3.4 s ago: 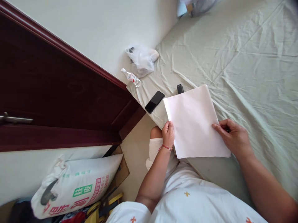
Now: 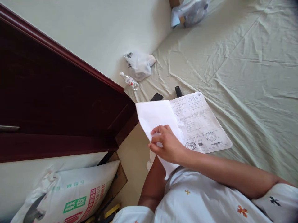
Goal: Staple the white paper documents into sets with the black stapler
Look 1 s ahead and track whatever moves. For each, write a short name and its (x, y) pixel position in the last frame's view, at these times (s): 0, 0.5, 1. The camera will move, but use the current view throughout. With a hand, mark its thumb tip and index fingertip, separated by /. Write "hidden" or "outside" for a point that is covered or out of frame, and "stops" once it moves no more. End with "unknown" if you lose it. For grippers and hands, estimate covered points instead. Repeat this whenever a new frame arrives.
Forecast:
stack of white paper documents: (186, 127) (190, 127) (193, 126)
right hand: (151, 140)/(155, 148) (204, 112)/(201, 112) (213, 115)/(211, 115)

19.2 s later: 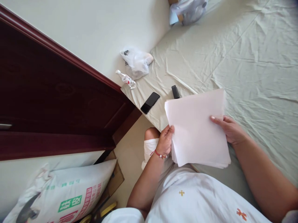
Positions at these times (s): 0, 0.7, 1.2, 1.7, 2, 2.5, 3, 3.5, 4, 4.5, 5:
stack of white paper documents: (197, 129) (194, 132) (196, 134) (195, 133) (196, 135) (197, 136) (199, 135) (195, 132) (206, 134) (207, 131) (207, 125)
left hand: (175, 126)/(178, 126) (171, 120)/(173, 108) (178, 119)/(178, 116) (178, 115)/(180, 116) (177, 115)/(180, 116) (177, 114)/(181, 117) (176, 118)/(185, 123) (178, 127)/(182, 132) (179, 120)/(176, 119) (177, 106)/(176, 107) (176, 104)/(176, 105)
right hand: (209, 118)/(207, 121) (203, 123)/(203, 123) (202, 99)/(200, 92) (181, 101)/(181, 105) (179, 105)/(181, 109) (179, 105)/(176, 106) (179, 105)/(181, 109) (184, 98)/(189, 103) (181, 104)/(186, 107) (182, 101)/(186, 105) (183, 98)/(186, 102)

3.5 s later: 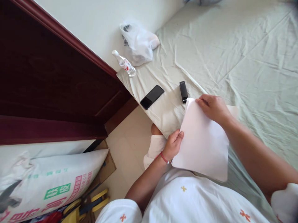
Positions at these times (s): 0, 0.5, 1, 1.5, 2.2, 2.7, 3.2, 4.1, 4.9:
stack of white paper documents: (204, 140) (215, 143) (214, 138) (214, 131) (216, 129) (215, 133) (207, 144) (199, 138) (202, 139)
left hand: (186, 132)/(188, 136) (185, 123)/(182, 121) (184, 106)/(184, 107) (183, 103)/(184, 105) (176, 104)/(186, 93) (179, 104)/(185, 93) (192, 137)/(193, 134) (173, 130)/(178, 128) (183, 135)/(179, 128)
right hand: (196, 100)/(199, 106) (190, 105)/(195, 110) (191, 101)/(193, 106) (191, 98)/(193, 102) (190, 96)/(192, 100) (192, 100)/(194, 104) (188, 110)/(187, 115) (217, 136)/(211, 134) (225, 131)/(220, 130)

